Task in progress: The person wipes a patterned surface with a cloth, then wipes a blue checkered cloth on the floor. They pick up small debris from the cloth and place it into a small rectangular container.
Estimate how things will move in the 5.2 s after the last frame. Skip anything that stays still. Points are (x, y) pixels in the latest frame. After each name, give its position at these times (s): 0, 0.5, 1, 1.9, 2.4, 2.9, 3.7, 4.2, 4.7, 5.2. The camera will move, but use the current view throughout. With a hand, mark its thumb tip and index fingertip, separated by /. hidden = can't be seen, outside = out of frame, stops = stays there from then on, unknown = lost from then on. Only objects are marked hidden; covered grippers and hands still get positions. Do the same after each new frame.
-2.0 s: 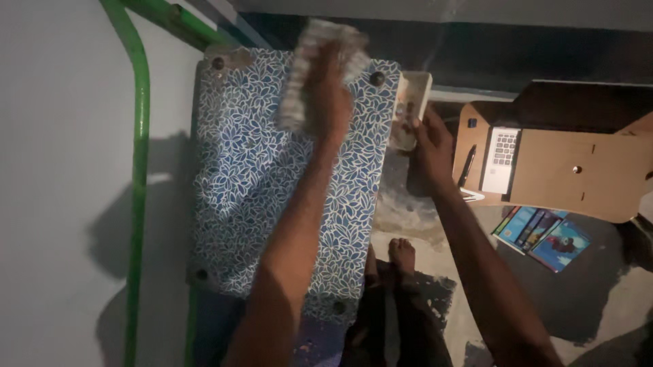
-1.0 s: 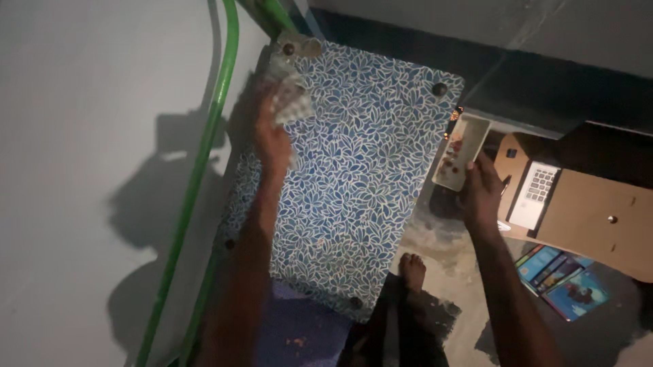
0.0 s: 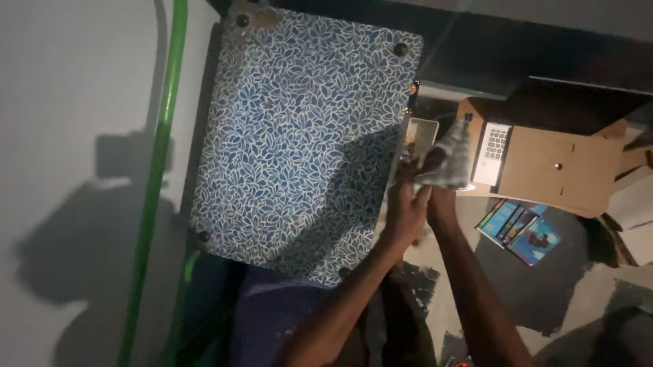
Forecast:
checkered wiping cloth: (444, 161) (296, 205) (219, 179) (403, 238) (320, 229) (219, 223) (392, 227) (341, 251) (278, 250) (271, 253)
small rectangular white container: (419, 141) (423, 194) (396, 210) (398, 189) (392, 233) (379, 251) (395, 250) (384, 239) (384, 246) (384, 248)
left hand: (430, 187)/(424, 158) (307, 220)/(290, 196) (234, 186)/(221, 159) (407, 248)/(410, 226) (317, 249)/(304, 220) (226, 234)/(216, 214) (389, 242)/(382, 229) (332, 250)/(329, 234) (273, 258)/(268, 234) (266, 252)/(245, 228)
right hand: (427, 177)/(421, 165) (432, 204)/(428, 189) (400, 223)/(398, 204) (399, 229)/(400, 216) (401, 244)/(400, 223) (381, 262)/(385, 239) (385, 260)/(389, 237) (391, 252)/(395, 232) (390, 258)/(393, 237) (387, 260)/(388, 239)

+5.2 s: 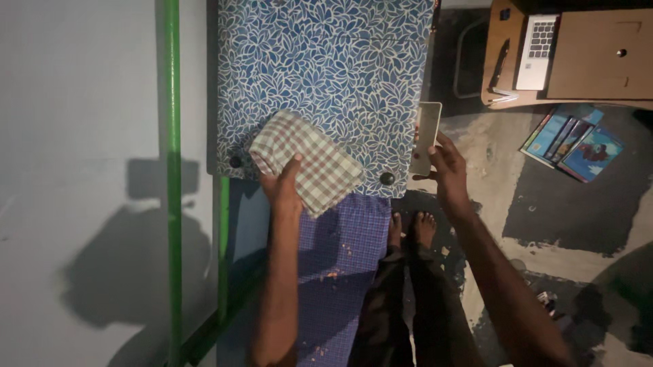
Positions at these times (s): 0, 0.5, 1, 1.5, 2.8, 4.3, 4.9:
checkered wiping cloth: (304, 162) (308, 149) (276, 158) (270, 164) (278, 153) (268, 167) (259, 182)
small rectangular white container: (426, 139) (428, 138) (432, 133) (430, 137) (427, 136) (444, 128) (440, 127)
left hand: (299, 158)/(274, 141) (296, 163)/(290, 151) (259, 167)/(243, 156) (268, 167)/(229, 151) (302, 168)/(272, 145) (273, 170)/(253, 155) (230, 199)/(234, 185)
right hand: (431, 149)/(429, 130) (437, 152)/(435, 133) (441, 144)/(438, 128) (435, 146)/(429, 132) (430, 144)/(427, 131) (453, 140)/(448, 125) (449, 138)/(445, 121)

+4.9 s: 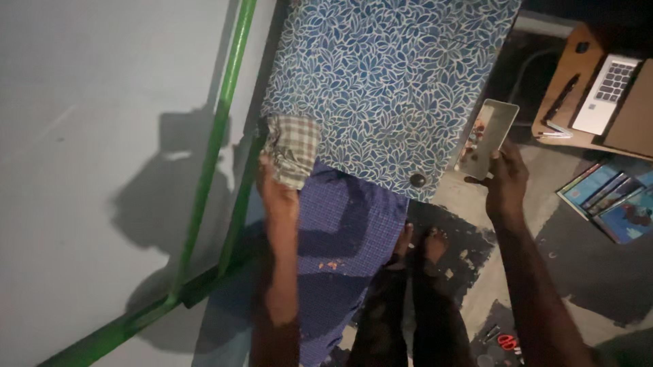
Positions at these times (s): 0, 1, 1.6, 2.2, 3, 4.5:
checkered wiping cloth: (292, 150) (310, 110) (479, 140) (392, 134) (437, 122) (281, 113)
small rectangular white container: (487, 140) (478, 139) (484, 121) (482, 144) (478, 137) (470, 140)
left hand: (262, 158)/(268, 147) (324, 126)/(317, 92) (482, 157)/(484, 121) (390, 139)/(384, 110) (453, 138)/(453, 110) (285, 122)/(270, 112)
right hand: (494, 153)/(494, 135) (487, 153)/(488, 133) (479, 162)/(481, 143) (491, 156)/(493, 136) (482, 153)/(485, 132) (473, 151)/(474, 135)

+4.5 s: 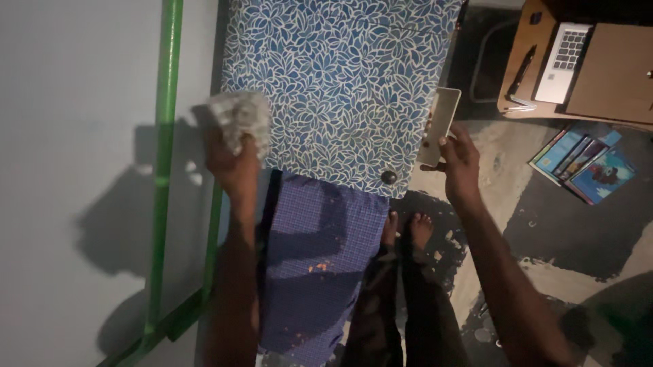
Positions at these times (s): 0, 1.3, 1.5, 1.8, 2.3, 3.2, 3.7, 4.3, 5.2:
checkered wiping cloth: (241, 122) (412, 150) (384, 148) (329, 119) (295, 138) (408, 156) (388, 169) (467, 181) (261, 125)
small rectangular white container: (439, 127) (449, 131) (451, 139) (459, 141) (455, 141) (442, 130) (446, 155) (447, 144) (440, 154)
left hand: (246, 131)/(228, 122) (408, 160)/(406, 144) (377, 162)/(372, 145) (333, 135)/(325, 109) (300, 151)/(282, 131) (420, 180)/(423, 150) (377, 185)/(378, 162) (462, 184)/(475, 172) (273, 134)/(259, 117)
right hand: (442, 139)/(442, 122) (450, 151)/(453, 131) (459, 152)/(461, 132) (467, 156)/(468, 137) (463, 156)/(462, 138) (439, 171)/(440, 151) (454, 172)/(454, 153) (450, 177)/(453, 156) (444, 168)/(444, 151)

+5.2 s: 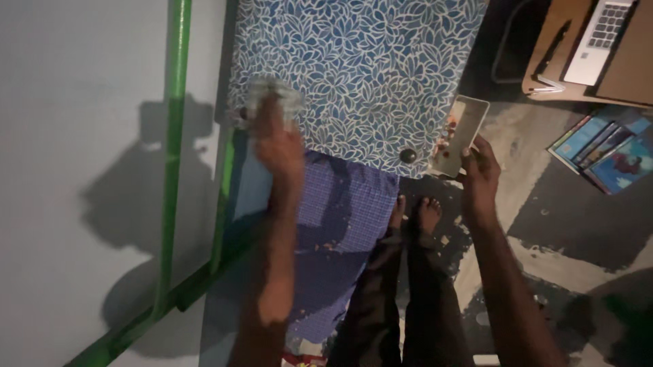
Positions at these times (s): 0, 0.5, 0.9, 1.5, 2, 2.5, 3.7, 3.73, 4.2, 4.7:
checkered wiping cloth: (272, 103) (497, 165) (493, 174) (500, 181) (407, 186) (327, 166) (386, 86) (358, 67) outside (463, 41)
small rectangular white container: (460, 136) (477, 124) (460, 135) (452, 140) (449, 155) (459, 165) (469, 113) (471, 111) (476, 68) (502, 50)
left hand: (285, 112)/(271, 94) (486, 182)/(493, 157) (476, 189)/(481, 161) (483, 186)/(499, 165) (420, 186)/(415, 171) (332, 179)/(315, 166) (385, 99)/(379, 66) (358, 82)/(350, 52) (358, 13)/outside (463, 58)/(455, 28)
right hand: (464, 150)/(464, 132) (469, 159)/(473, 143) (471, 166)/(471, 149) (457, 177)/(462, 155) (458, 172)/(458, 152) (468, 181)/(469, 161) (476, 133)/(480, 117) (477, 129)/(480, 112) (479, 82)/(484, 64) (517, 68)/(517, 51)

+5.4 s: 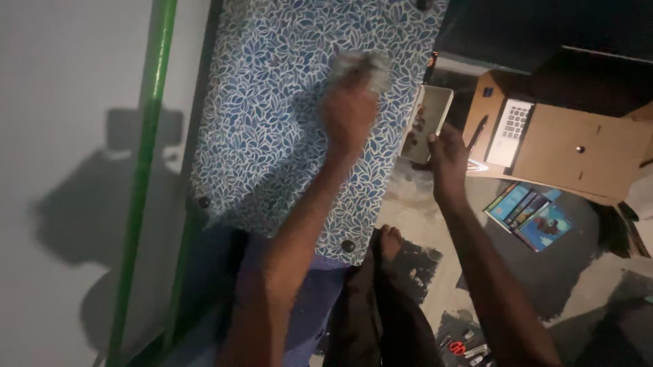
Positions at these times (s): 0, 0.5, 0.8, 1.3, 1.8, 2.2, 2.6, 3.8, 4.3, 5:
checkered wiping cloth: (361, 72) (344, 79) (227, 7) (464, 58) outside outside (432, 49) outside outside outside
small rectangular white container: (426, 124) (441, 109) (438, 101) (448, 48) (447, 63) (457, 45) (462, 57) outside outside outside
left hand: (366, 89)/(371, 63) (345, 92)/(337, 73) (238, 25)/outside (461, 76)/(458, 51) outside outside (442, 74)/(460, 50) outside outside outside
right hand: (431, 136)/(434, 123) (450, 126)/(453, 115) (446, 113)/(450, 103) (446, 100)/(448, 87) (454, 76)/(455, 66) (464, 57)/(465, 48) (462, 81)/(463, 73) outside outside outside

